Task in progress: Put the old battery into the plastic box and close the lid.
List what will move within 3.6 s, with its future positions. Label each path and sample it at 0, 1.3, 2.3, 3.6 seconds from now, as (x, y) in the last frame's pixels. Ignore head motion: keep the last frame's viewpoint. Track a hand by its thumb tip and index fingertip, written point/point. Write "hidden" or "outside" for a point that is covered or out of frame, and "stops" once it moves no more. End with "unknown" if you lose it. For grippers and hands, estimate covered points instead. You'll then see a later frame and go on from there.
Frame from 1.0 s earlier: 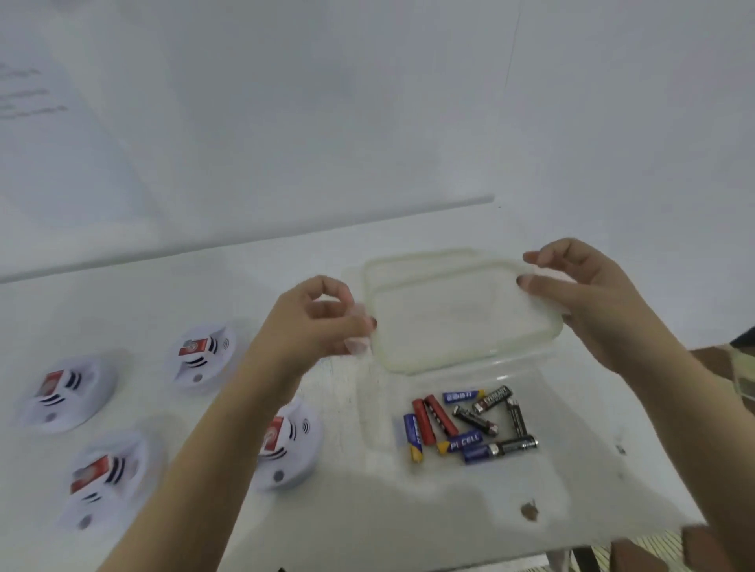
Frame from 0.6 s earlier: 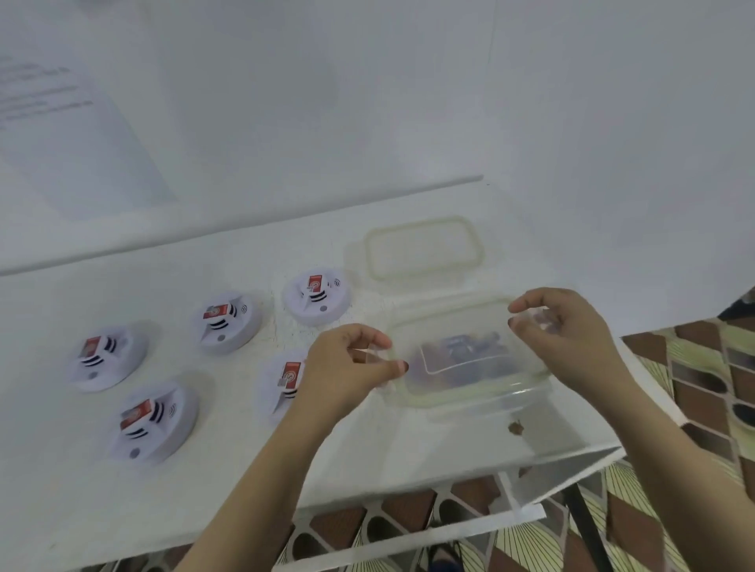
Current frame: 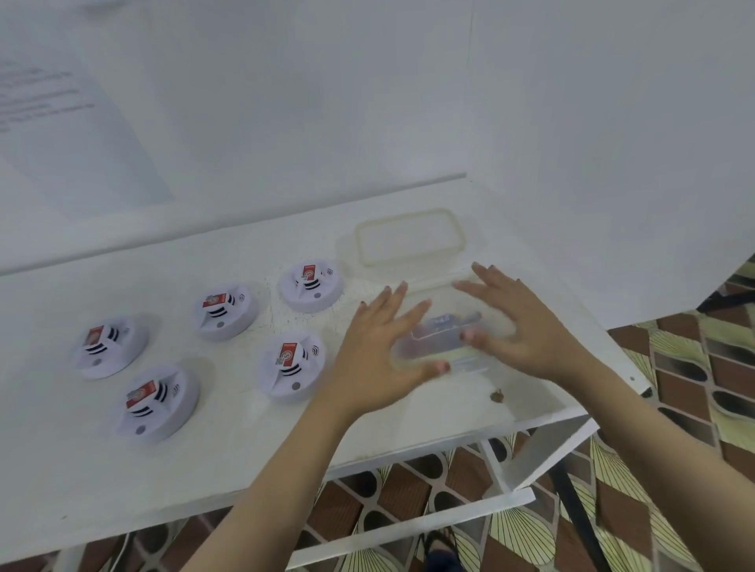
clear plastic lid with pale green rim: (445, 328) (431, 334) (431, 331) (410, 339)
clear plastic box of batteries: (444, 339) (431, 340) (431, 342) (412, 344)
left hand: (451, 362)/(436, 295) (452, 395)/(426, 326) (437, 381)/(419, 324) (426, 396)/(419, 338)
right hand: (458, 331)/(451, 281) (460, 391)/(450, 332) (457, 360)/(458, 318) (447, 389)/(428, 356)

